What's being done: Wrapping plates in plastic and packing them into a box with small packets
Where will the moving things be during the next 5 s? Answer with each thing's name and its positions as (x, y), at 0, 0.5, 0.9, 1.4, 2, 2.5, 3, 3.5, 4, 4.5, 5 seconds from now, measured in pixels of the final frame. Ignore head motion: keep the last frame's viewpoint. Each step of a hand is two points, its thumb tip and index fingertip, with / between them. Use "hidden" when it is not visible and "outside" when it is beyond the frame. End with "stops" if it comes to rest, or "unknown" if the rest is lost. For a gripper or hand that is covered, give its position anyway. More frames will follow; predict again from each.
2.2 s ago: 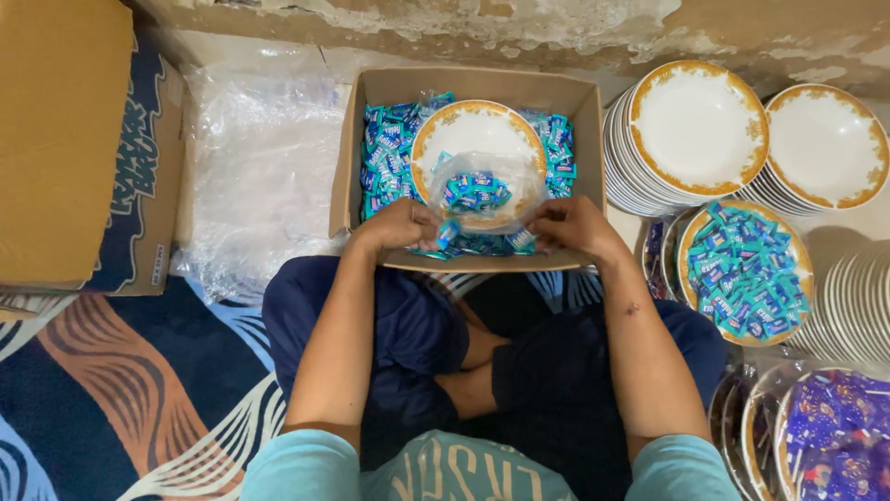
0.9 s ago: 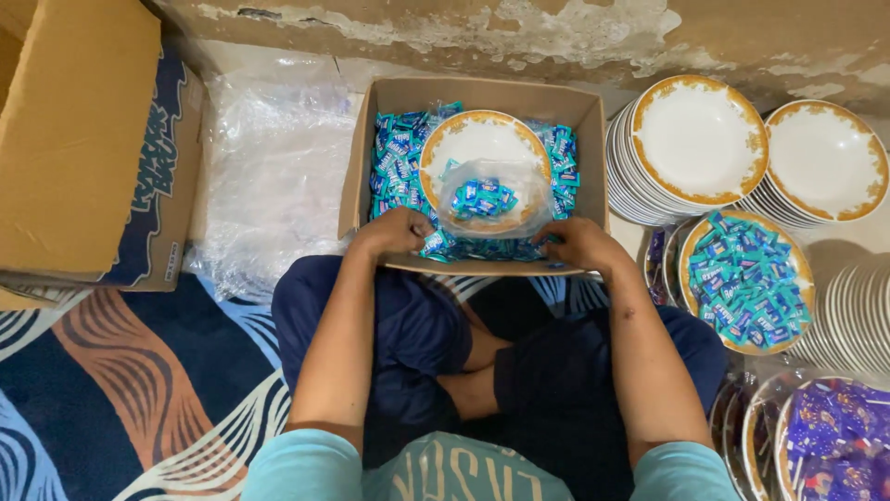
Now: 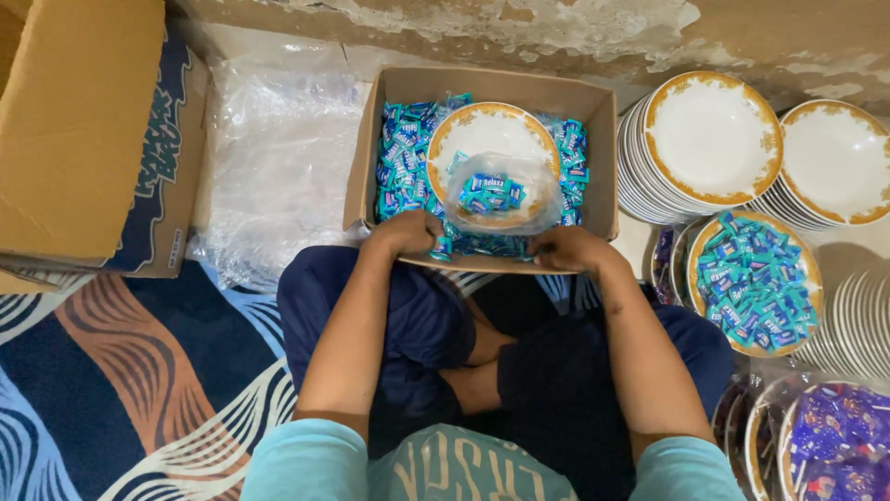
left hand: (432, 242)/(442, 238) (478, 203)/(481, 182) (430, 227)/(439, 224) (440, 236)/(445, 228) (457, 231)/(464, 226) (463, 219)/(469, 205) (454, 196)/(468, 169) (439, 238)/(429, 214) (430, 231)/(433, 221) (461, 193)/(469, 172) (413, 242)/(420, 237)
right hand: (535, 258)/(530, 255) (537, 226)/(528, 199) (535, 251)/(539, 241) (543, 255)/(539, 253) (532, 263)/(531, 260) (542, 255)/(539, 257) (564, 213)/(554, 219) (520, 260)/(530, 258) (544, 239)/(537, 235) (547, 196)/(541, 172) (526, 258)/(543, 257)

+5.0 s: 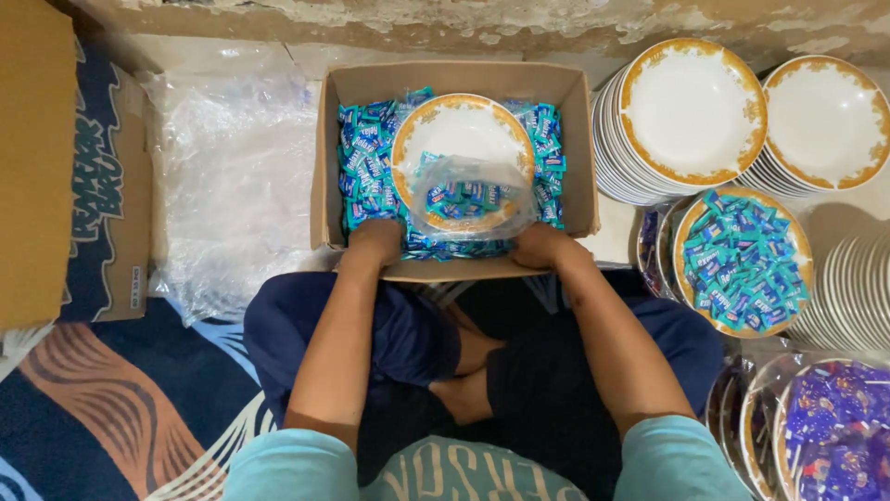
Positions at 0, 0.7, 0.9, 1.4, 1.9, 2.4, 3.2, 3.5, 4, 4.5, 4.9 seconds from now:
bunch of teal and blue candy packets: (464, 198) (464, 198) (464, 198) (464, 198) (464, 198) (464, 198) (464, 198) (464, 198) (464, 198) (464, 198) (467, 131)
left hand: (390, 250)/(397, 243) (398, 241)/(405, 228) (407, 245)/(402, 226) (400, 202)/(412, 186) (403, 243)/(407, 235) (404, 250)/(401, 235) (405, 236)/(410, 216) (420, 251)/(418, 242) (403, 240)/(406, 242) (406, 185)/(414, 182) (395, 180)/(396, 176)
right hand: (508, 257)/(526, 253) (515, 249)/(517, 252) (526, 249)/(532, 259) (516, 244)/(517, 243) (477, 248)/(475, 242) (510, 248)/(512, 243) (504, 246)/(511, 231) (512, 252)/(509, 242) (532, 231)/(524, 225) (496, 194)/(486, 175) (460, 201)/(464, 196)

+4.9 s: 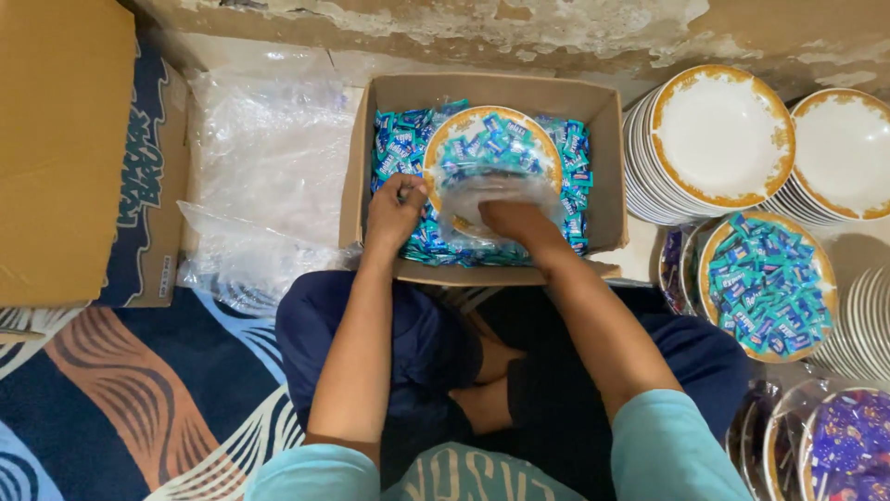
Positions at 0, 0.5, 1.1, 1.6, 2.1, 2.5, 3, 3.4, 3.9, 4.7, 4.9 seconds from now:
left hand: (424, 190)/(425, 187) (411, 186)/(416, 184) (421, 222)/(419, 184) (418, 220)/(408, 219) (458, 252)/(464, 243) (401, 203)/(420, 203) (414, 239)/(424, 230) (428, 242)/(444, 242) (449, 226)/(470, 214) (431, 249)/(424, 242) (416, 243)/(412, 237)
right hand: (483, 214)/(485, 210) (461, 219)/(459, 194) (538, 268)/(541, 268) (543, 254)/(539, 253) (545, 260)/(537, 246) (563, 240)/(547, 241) (529, 256)/(534, 253) (551, 254)/(543, 250) (540, 218)/(531, 206) (536, 254)/(542, 243) (548, 248)/(550, 245)

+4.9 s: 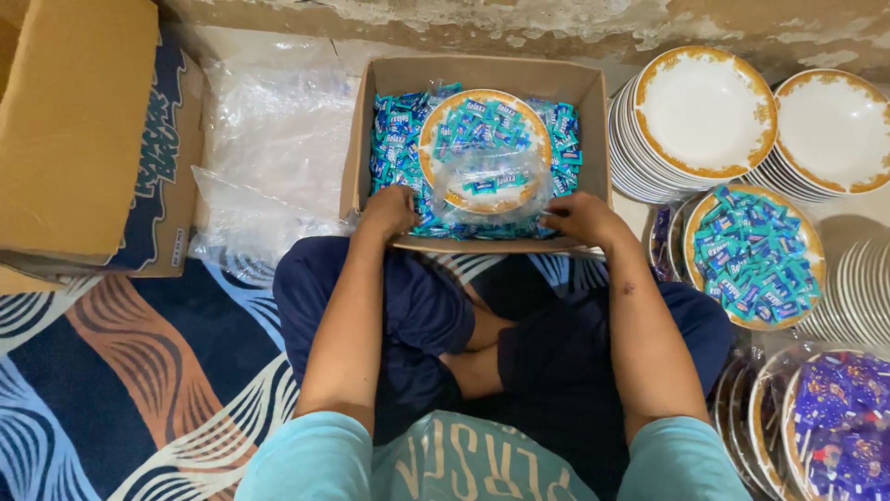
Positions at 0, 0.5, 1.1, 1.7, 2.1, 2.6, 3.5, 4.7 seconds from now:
left hand: (415, 221)/(412, 215) (407, 205)/(410, 202) (428, 171)/(443, 178) (423, 214)/(424, 210) (434, 228)/(435, 223) (417, 207)/(421, 200) (437, 225)/(435, 218) (448, 180)/(470, 166)
right hand: (542, 221)/(544, 221) (536, 225)/(528, 218) (551, 206)/(542, 210) (530, 229)/(535, 218) (535, 223)/(542, 222) (539, 221)/(529, 214) (523, 237)/(510, 236) (527, 185)/(534, 145)

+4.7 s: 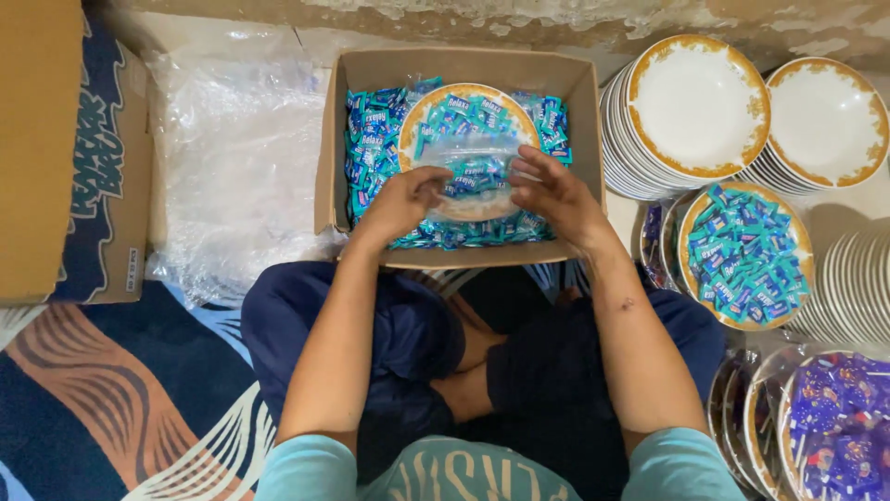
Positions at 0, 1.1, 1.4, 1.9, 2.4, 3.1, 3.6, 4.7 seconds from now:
left hand: (432, 190)/(455, 174) (419, 229)/(419, 217) (449, 199)/(461, 170) (408, 217)/(429, 215) (436, 185)/(444, 153) (440, 246)/(437, 235) (430, 216)/(433, 213) (413, 225)/(418, 219)
right hand: (518, 196)/(524, 150) (525, 222)/(523, 215) (513, 189)/(511, 174) (447, 172)/(438, 169) (501, 166)/(489, 141) (488, 248)/(481, 237) (496, 250)/(497, 248) (506, 243)/(496, 235)

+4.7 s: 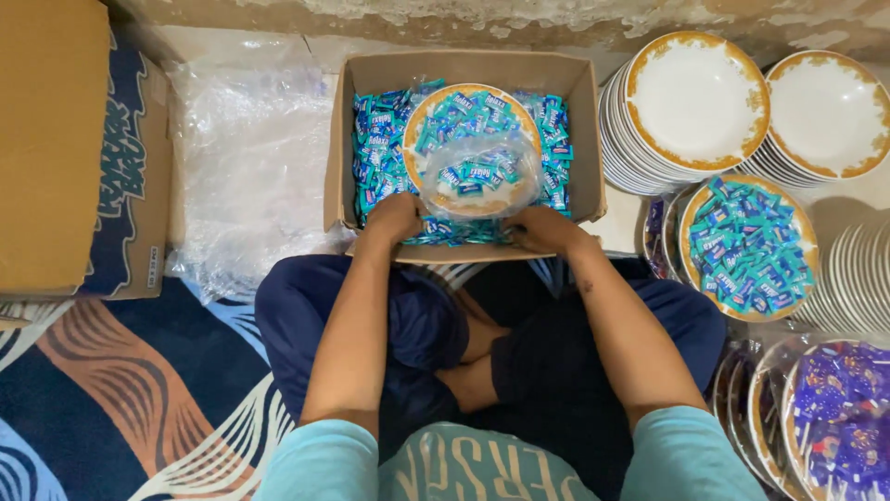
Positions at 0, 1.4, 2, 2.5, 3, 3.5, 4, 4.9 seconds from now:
left hand: (420, 223)/(424, 217) (413, 224)/(419, 217) (394, 183)/(413, 186) (414, 223)/(421, 205) (407, 193)/(416, 184) (433, 175)/(442, 135) (423, 235)/(420, 225) (441, 169)/(450, 154)
right hand: (510, 238)/(501, 231) (524, 227)/(520, 225) (551, 204)/(538, 204) (508, 240)/(514, 236) (538, 224)/(530, 221) (504, 191)/(495, 164) (506, 241)/(501, 227) (498, 176)/(491, 150)

